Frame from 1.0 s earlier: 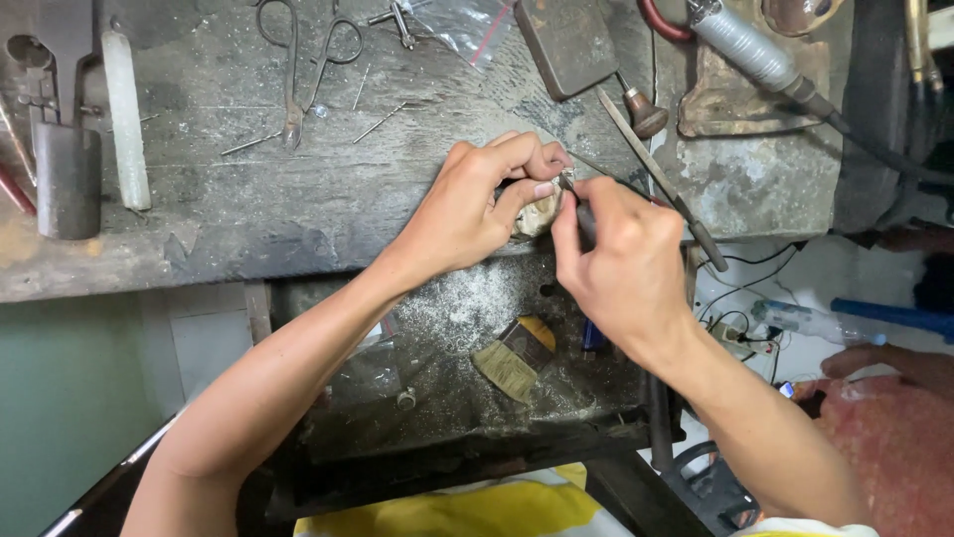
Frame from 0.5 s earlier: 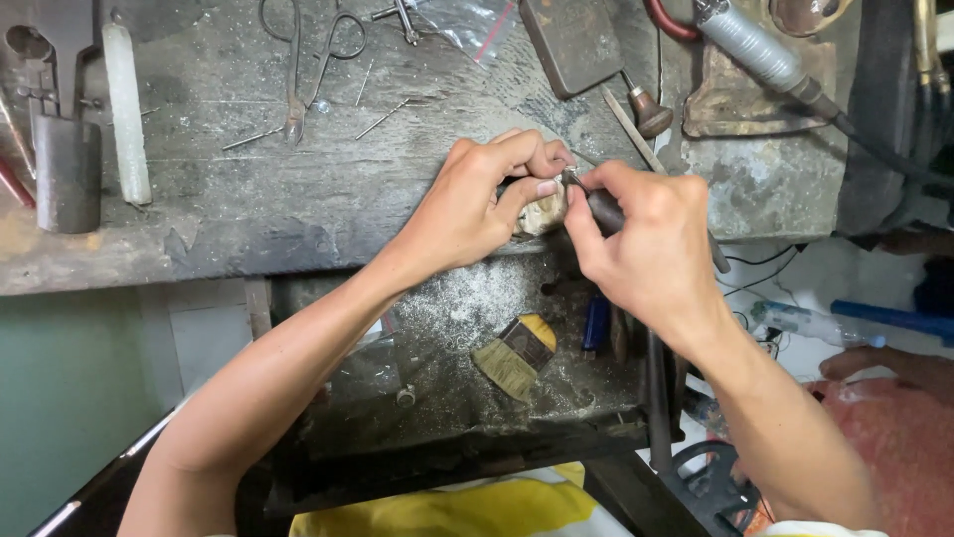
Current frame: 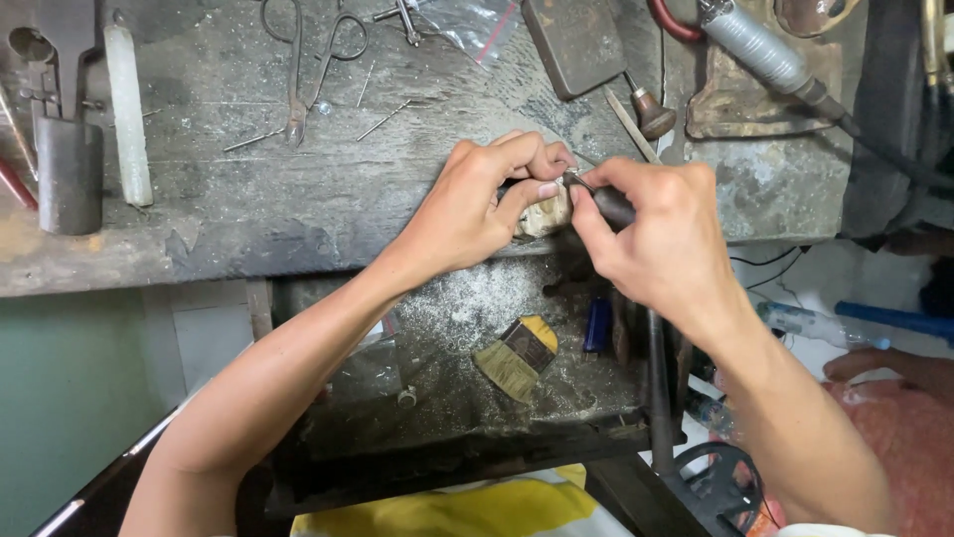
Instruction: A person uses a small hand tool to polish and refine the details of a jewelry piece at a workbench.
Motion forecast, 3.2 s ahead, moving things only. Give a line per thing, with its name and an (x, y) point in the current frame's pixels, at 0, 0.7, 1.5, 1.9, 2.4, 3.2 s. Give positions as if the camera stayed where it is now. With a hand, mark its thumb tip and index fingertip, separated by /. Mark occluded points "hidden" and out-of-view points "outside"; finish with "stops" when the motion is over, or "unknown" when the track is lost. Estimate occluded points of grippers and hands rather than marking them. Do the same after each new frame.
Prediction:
dark rotary tool handpiece: (611, 206) (606, 220) (601, 221) (602, 223) (595, 225) (586, 218)
right hand: (584, 189)/(588, 190) (582, 189)/(573, 193) (581, 191)/(572, 186) (578, 190)/(570, 186) (579, 194)/(571, 190) (576, 199)/(571, 200)

